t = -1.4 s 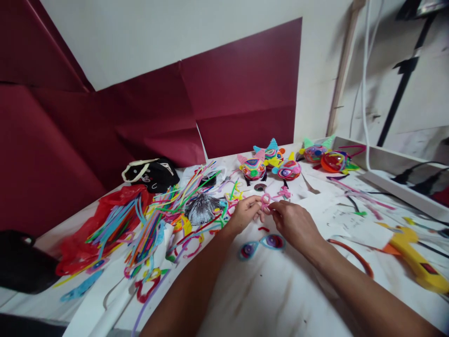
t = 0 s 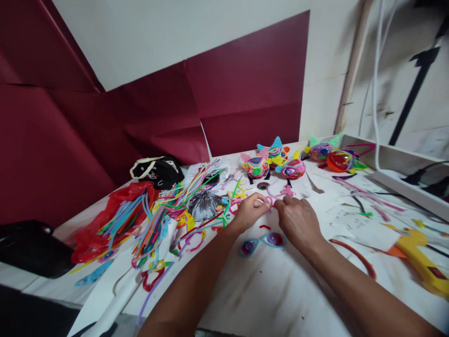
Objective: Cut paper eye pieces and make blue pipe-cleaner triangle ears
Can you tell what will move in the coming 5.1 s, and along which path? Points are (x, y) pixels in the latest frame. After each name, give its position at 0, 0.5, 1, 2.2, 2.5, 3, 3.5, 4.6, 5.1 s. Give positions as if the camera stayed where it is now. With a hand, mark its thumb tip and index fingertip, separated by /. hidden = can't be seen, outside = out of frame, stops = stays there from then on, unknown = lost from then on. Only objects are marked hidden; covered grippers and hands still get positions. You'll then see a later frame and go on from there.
long pink pipe cleaner: (270, 201) (272, 202) (274, 201) (273, 200) (273, 201) (273, 201) (273, 201) (262, 191) (258, 191)
left hand: (271, 205)/(266, 205) (274, 204)/(271, 206) (276, 205)/(271, 207) (268, 205)/(269, 204) (267, 205)/(270, 207) (264, 202)/(267, 205) (260, 196)/(261, 196) (223, 181)/(223, 184) (223, 181)/(223, 182)
right hand: (283, 209)/(277, 209) (282, 205)/(280, 208) (282, 204)/(279, 205) (272, 205)/(273, 210) (272, 206)/(274, 213) (271, 208)/(275, 215) (272, 201)/(275, 208) (276, 199)/(278, 202) (271, 203)/(273, 205)

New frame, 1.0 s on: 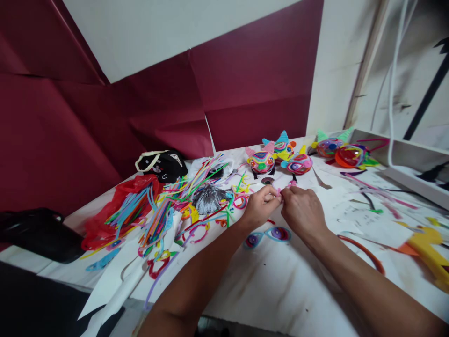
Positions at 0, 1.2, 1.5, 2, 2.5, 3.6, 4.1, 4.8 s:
long pink pipe cleaner: (279, 195) (279, 194) (278, 195) (278, 195) (278, 195) (267, 185) (263, 185) (275, 189)
left hand: (281, 199)/(276, 201) (273, 199)/(274, 198) (272, 199)/(274, 201) (269, 196)/(272, 199) (265, 189)/(266, 189) (228, 174)/(227, 177) (227, 174)/(227, 175) (276, 190)/(278, 191)
right hand: (288, 198)/(284, 199) (277, 199)/(277, 204) (277, 200)/(279, 207) (276, 202)/(280, 209) (277, 195)/(280, 202) (281, 192)/(284, 195) (277, 197)/(279, 199) (278, 193)/(277, 195)

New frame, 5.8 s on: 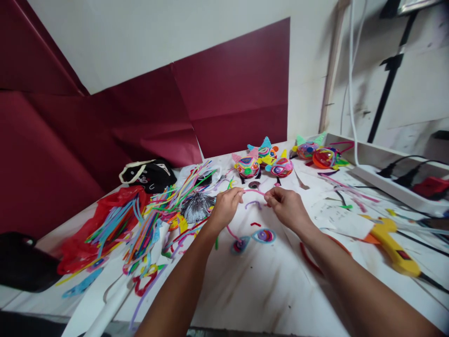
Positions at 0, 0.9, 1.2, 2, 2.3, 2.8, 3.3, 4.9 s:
long pink pipe cleaner: (253, 191) (254, 194) (257, 189) (243, 188) (239, 188) hidden hidden hidden
left hand: (242, 193)/(246, 195) (242, 197)/(241, 206) (241, 199)/(242, 205) (217, 189)/(218, 194) (210, 189)/(212, 191) (199, 199)/(200, 194) (212, 209)/(217, 207) (243, 212)/(241, 205)
right hand: (267, 197)/(266, 201) (270, 194)/(268, 195) (275, 190)/(272, 190) (270, 194)/(270, 194) (269, 195)/(265, 192) (249, 219)/(244, 213) (240, 260)/(235, 270) (290, 304)/(282, 315)

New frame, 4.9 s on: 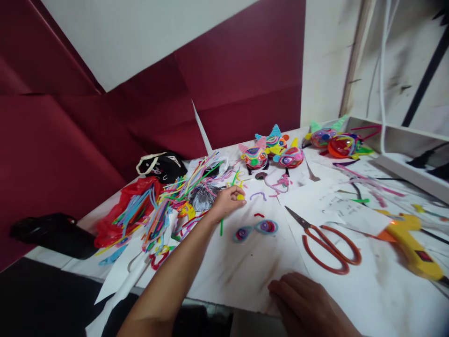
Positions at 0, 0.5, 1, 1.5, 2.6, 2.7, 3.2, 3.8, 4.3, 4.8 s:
yellow button: hidden hidden hidden hidden hidden hidden hidden (258, 200) (276, 205) (271, 203)
left hand: (246, 203)/(244, 196) (250, 205)/(248, 203) (257, 193)/(255, 202) unknown

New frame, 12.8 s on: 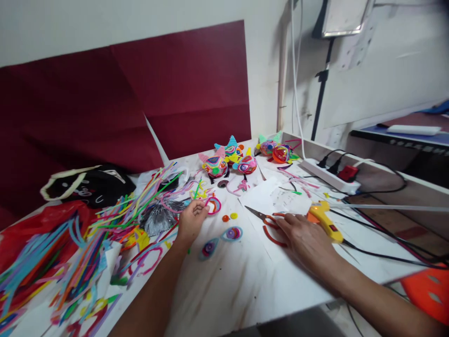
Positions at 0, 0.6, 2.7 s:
white paper sheet: (295, 204) (295, 204) (304, 234)
right hand: (288, 230)/(276, 224) (328, 228)/(331, 224) (292, 199)/(290, 201)

